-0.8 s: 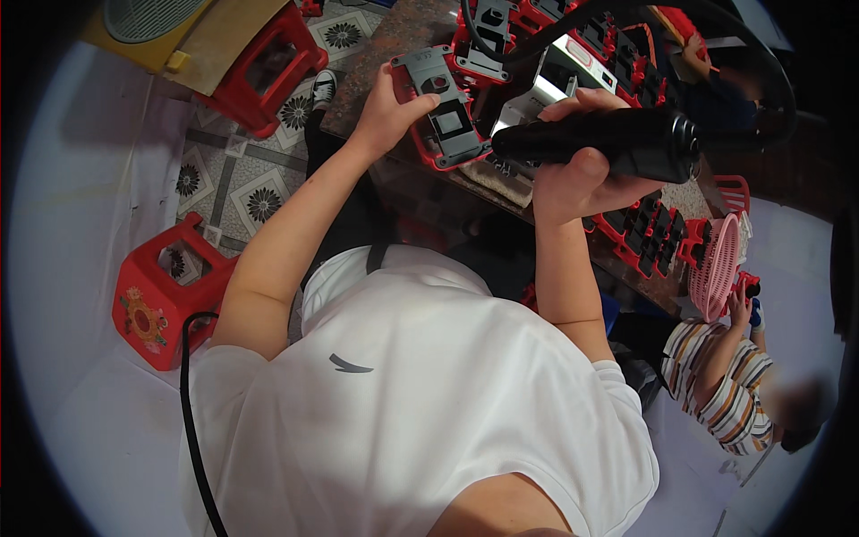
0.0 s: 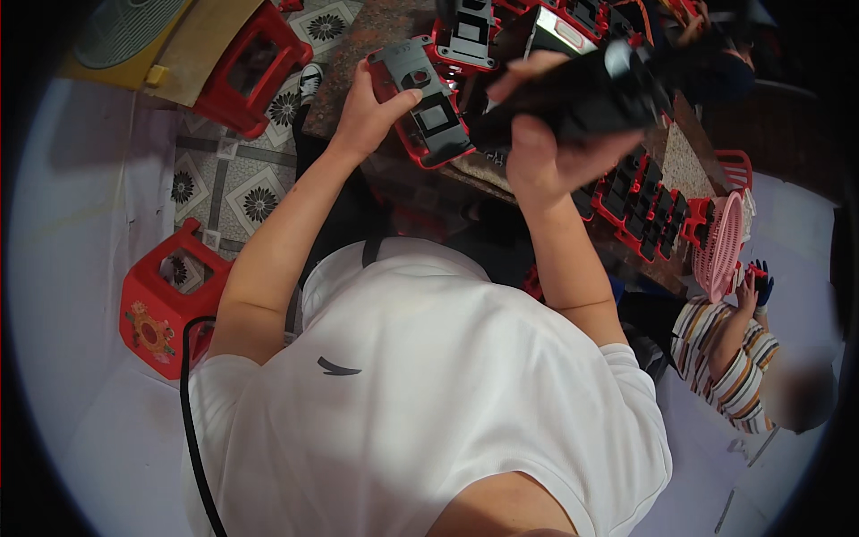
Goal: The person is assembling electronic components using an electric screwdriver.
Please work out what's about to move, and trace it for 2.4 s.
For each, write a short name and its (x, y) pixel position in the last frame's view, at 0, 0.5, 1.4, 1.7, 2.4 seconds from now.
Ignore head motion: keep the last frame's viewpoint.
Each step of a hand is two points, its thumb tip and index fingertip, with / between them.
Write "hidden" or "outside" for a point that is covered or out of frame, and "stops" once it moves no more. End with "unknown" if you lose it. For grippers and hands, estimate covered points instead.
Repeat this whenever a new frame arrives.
black electric screwdriver: (580, 99) (663, 126) (601, 115) (596, 132) (548, 91)
red and gray plastic housing: (421, 102) (407, 95) stops
left hand: (419, 91)/(393, 60) (400, 81)/(385, 53) (405, 81)/(391, 53) stops
right hand: (494, 112)/(616, 67) (658, 120)/(671, 79) (665, 87)/(645, 58) (602, 155)/(605, 63) (472, 116)/(520, 30)

